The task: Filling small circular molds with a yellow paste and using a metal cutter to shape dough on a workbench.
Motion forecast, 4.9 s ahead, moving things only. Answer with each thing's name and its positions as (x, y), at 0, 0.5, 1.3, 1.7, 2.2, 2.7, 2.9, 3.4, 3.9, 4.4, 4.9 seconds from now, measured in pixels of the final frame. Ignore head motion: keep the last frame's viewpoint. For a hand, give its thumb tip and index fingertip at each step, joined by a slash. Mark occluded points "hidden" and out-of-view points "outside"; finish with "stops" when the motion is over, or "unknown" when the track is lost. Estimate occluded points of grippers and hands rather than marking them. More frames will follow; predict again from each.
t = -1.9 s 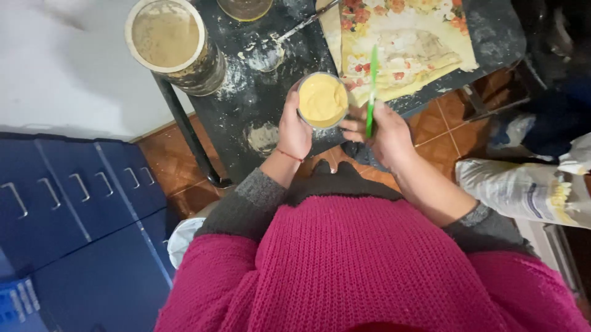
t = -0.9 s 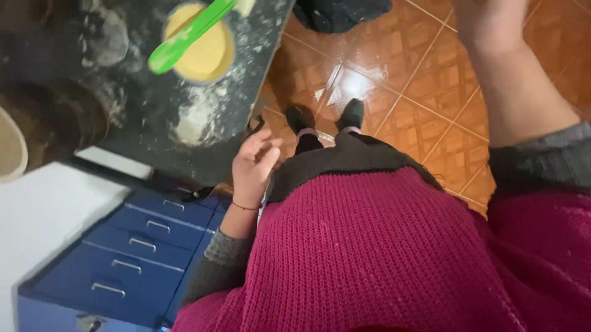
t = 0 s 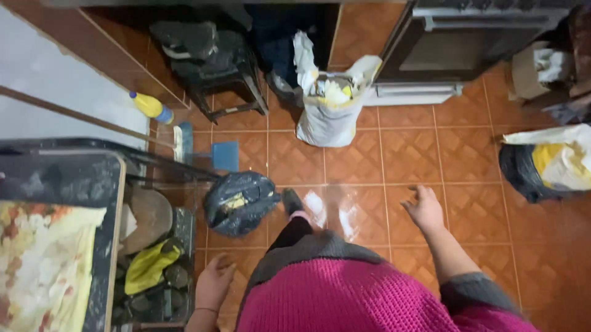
glass jar of yellow paste: outside outside outside outside outside outside outside outside (95, 261) (65, 277) (69, 276)
green plastic spatula: outside outside outside outside outside (102, 285) (70, 264) (104, 250) (127, 221) (117, 198) (154, 198)
round brass mold with yellow filling: hidden outside (217, 67) (146, 142) (71, 244) (65, 252) stops
left hand: (235, 260)/(226, 249) (264, 113)/(259, 104) (206, 151)/(196, 151) (195, 200)/(184, 199) (174, 305)/(163, 306) outside outside outside (41, 305)/(55, 270) (28, 318)/(24, 297) (35, 318)/(32, 293)
right hand: (402, 201)/(411, 187) (351, 55)/(358, 31) outside (174, 143)/(128, 133) (103, 233)/(45, 244) outside outside/(32, 331) outside outside (38, 273)/(48, 256) (75, 271)/(80, 260)

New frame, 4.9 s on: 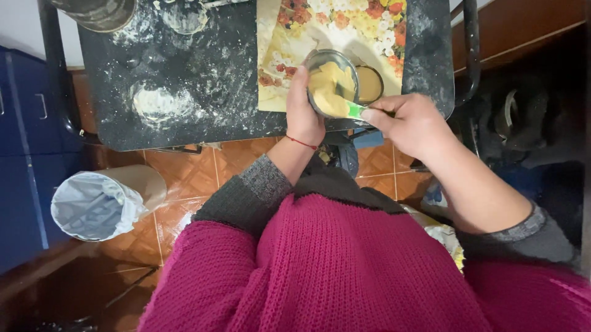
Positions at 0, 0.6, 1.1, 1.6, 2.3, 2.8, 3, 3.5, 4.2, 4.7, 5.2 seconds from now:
glass jar of yellow paste: (331, 85) (298, 84) (308, 87) (327, 87) (293, 88) (299, 92) (317, 92) (318, 84) (286, 105) (285, 107) (282, 109)
green plastic spatula: (353, 110) (384, 89) (396, 90) (341, 114) (380, 88) (385, 91) (369, 103) (333, 115) (373, 99) (376, 98) (379, 97)
left hand: (302, 69)/(322, 57) (262, 71)/(294, 61) (273, 72)/(300, 60) (301, 78)/(310, 57) (246, 78)/(282, 59) (252, 82)/(291, 63) (270, 78)/(306, 60) (280, 79)/(298, 57) (238, 94)/(281, 72) (237, 95)/(281, 72) (234, 98)/(277, 75)
right hand: (365, 116)/(369, 112) (396, 96)/(399, 87) (406, 98)/(406, 88) (351, 121)/(358, 119) (397, 102)/(396, 89) (400, 108)/(399, 96) (388, 108)/(388, 94) (350, 125)/(344, 118) (389, 115)/(381, 101) (391, 113)/(383, 97) (395, 116)/(386, 98)

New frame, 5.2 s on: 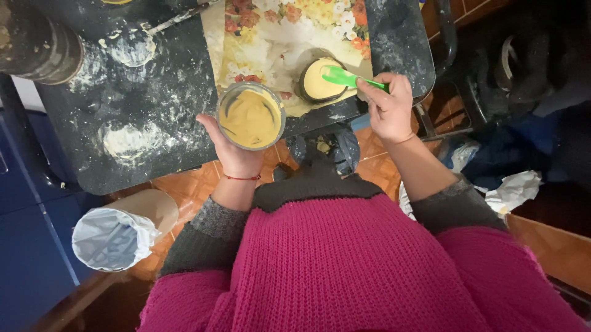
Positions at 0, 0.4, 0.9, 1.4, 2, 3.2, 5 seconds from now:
glass jar of yellow paste: (250, 116) (252, 115) (253, 113) (253, 114) (253, 113) (212, 122) hidden
green plastic spatula: (354, 80) (354, 79) (350, 80) (357, 77) (348, 79) (289, 106) hidden
left hand: (196, 116)/(237, 81) (200, 117)/(240, 83) (200, 117)/(241, 82) (200, 116)/(241, 82) (198, 116)/(242, 78) (169, 122)/(187, 99) (401, 139)/(399, 131)
right hand: (373, 98)/(359, 81) (374, 96)/(364, 82) (375, 96)/(367, 82) (379, 89)/(372, 75) (367, 91)/(359, 77) (294, 112)/(296, 115) (590, 221)/outside

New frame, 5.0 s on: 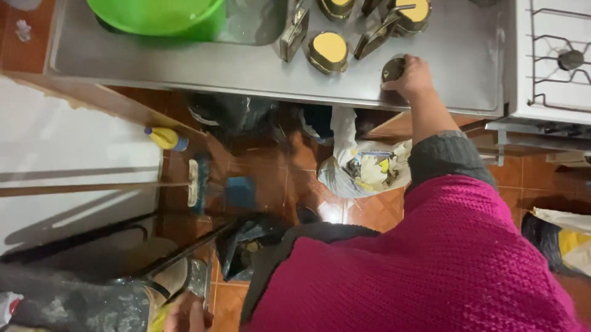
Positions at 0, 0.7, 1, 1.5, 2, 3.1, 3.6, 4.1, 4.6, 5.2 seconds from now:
round brass lid: (395, 70) (194, 316) outside outside outside outside outside outside outside outside
left hand: (196, 302)/(190, 296) outside outside outside outside outside outside outside outside outside
right hand: (384, 87)/(407, 55) (189, 290)/(181, 305) outside outside outside outside outside outside outside outside

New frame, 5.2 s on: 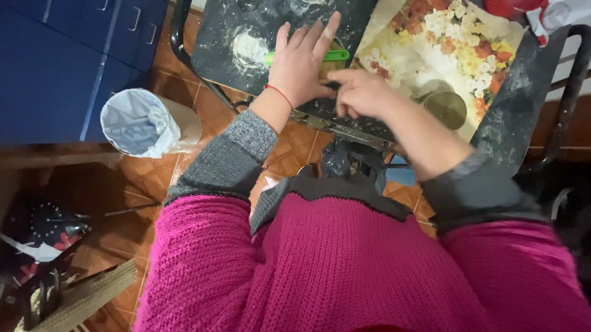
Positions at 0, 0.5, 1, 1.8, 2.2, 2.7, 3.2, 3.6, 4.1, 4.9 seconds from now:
round brass lid: (445, 111) (445, 111) (445, 111) (445, 111) (445, 111) (445, 111) (445, 111) (474, 123) (474, 129) (466, 127)
left hand: (330, 91)/(335, 13) (332, 92)/(335, 2) (467, 98)/(444, 81) (389, 119)/(413, 107) (337, 100)/(345, 78) (331, 94)/(332, 88) (375, 122)/(365, 112) (469, 125)/(458, 95) (474, 133)/(456, 100) (396, 114)/(390, 81)
right hand: (345, 100)/(324, 78) (383, 131)/(363, 90) (477, 210)/(486, 186) (488, 207)/(497, 184) (495, 188)/(500, 165) (488, 177)/(493, 151) (497, 158)/(497, 136) (494, 130)/(501, 116) (493, 134)/(499, 116) (508, 162)/(473, 157)

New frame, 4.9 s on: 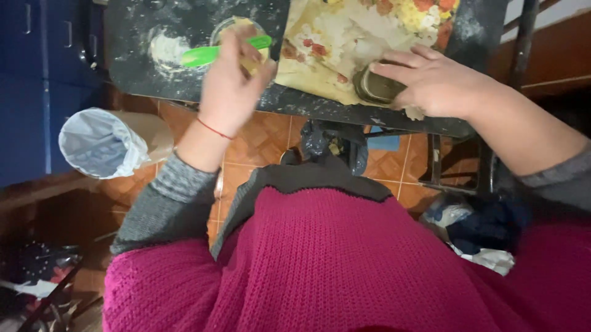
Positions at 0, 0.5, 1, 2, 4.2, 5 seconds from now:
round brass lid: (382, 81) (368, 73) stops
metal clamp frame: hidden hidden hidden hidden outside (467, 142)
left hand: (270, 67)/(250, 31) (241, 76)/outside (239, 59)/outside (379, 78)/(380, 48) unknown
right hand: (419, 110)/(387, 110) (265, 75)/(257, 60) (263, 85)/(245, 50) (422, 173)/(436, 139) outside (455, 153)/(460, 131)

